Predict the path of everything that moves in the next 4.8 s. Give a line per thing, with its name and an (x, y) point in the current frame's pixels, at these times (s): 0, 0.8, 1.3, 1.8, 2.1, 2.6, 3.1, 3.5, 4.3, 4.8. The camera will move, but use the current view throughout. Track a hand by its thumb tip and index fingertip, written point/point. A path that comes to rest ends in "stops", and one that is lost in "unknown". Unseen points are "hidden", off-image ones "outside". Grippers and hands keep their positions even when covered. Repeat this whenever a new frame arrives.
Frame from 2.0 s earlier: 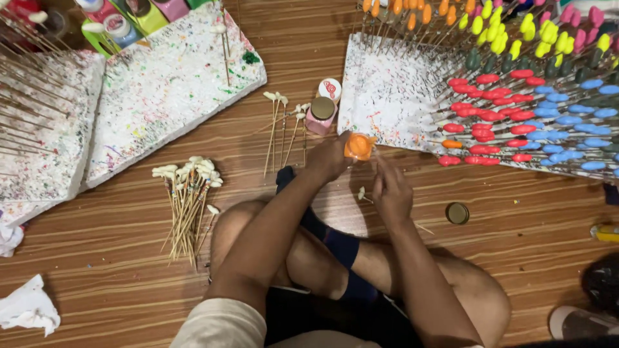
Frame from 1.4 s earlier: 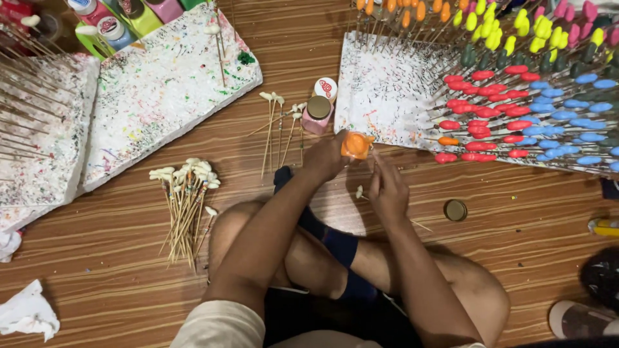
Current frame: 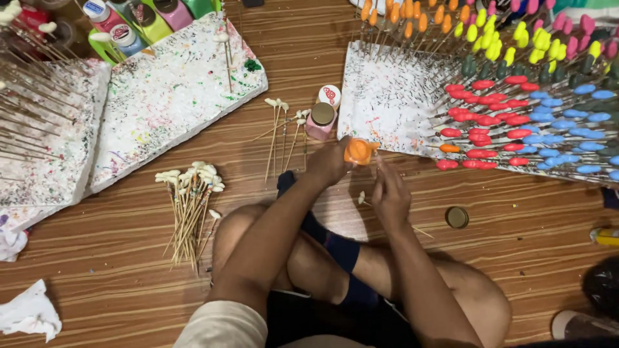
skewer with orange-painted tip: (376, 156) (367, 161) (367, 160) (368, 160) (368, 161) (401, 174) (411, 151) (401, 158) (354, 79) (347, 21)
left hand: (351, 164)/(350, 139) (350, 162)/(350, 138) (351, 162)/(351, 138) (351, 163)/(351, 138) (350, 162)/(342, 139) (379, 177)/(380, 170) (386, 184)/(389, 183) (388, 190)/(391, 188) (356, 108)/(356, 100) (348, 43)/(346, 38)
right hand: (379, 171)/(378, 162) (372, 175)/(369, 158) (373, 177)/(367, 160) (374, 179)/(367, 161) (374, 176)/(369, 156) (393, 173)/(388, 167) (401, 165)/(399, 150) (404, 160)/(398, 146) (383, 144)/(387, 129) (377, 140)/(387, 130)

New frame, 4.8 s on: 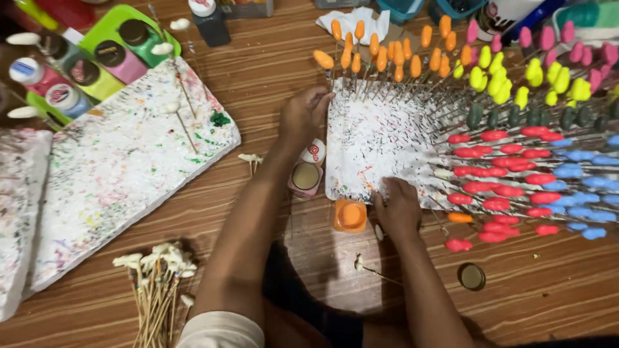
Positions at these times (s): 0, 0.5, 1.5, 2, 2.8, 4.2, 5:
left hand: (333, 99)/(330, 93) (333, 93)/(333, 89) (331, 97)/(333, 92) (332, 98)/(333, 93) (329, 121)/(332, 109) (296, 184)/(303, 168) (321, 220)/(332, 202)
right hand: (374, 194)/(385, 181) (374, 195)/(385, 185) (366, 182)/(377, 160) (367, 183)/(376, 163) (390, 201)/(386, 182) (387, 218)/(387, 204) (388, 248)/(390, 232)

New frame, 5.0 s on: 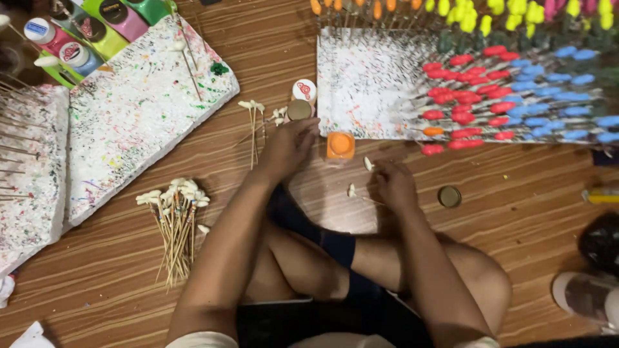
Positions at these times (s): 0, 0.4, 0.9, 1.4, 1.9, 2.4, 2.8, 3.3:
skewer with white tip: (372, 167) (373, 161) (389, 159) (372, 157) (359, 154) (360, 164) (368, 161) (375, 148)
left hand: (311, 138)/(320, 123) (337, 175)/(344, 159) (355, 156)/(360, 140) (367, 162)/(373, 144) (355, 144)/(357, 137) (349, 135)/(356, 123) (340, 128)/(346, 121) (337, 127)/(345, 124)
right hand: (376, 179)/(378, 165) (369, 166)/(377, 160) (383, 168)/(387, 151) (371, 166)/(373, 152) (362, 158)/(356, 145) (363, 161)/(356, 148) (371, 157)/(360, 140) (376, 151)/(367, 139)

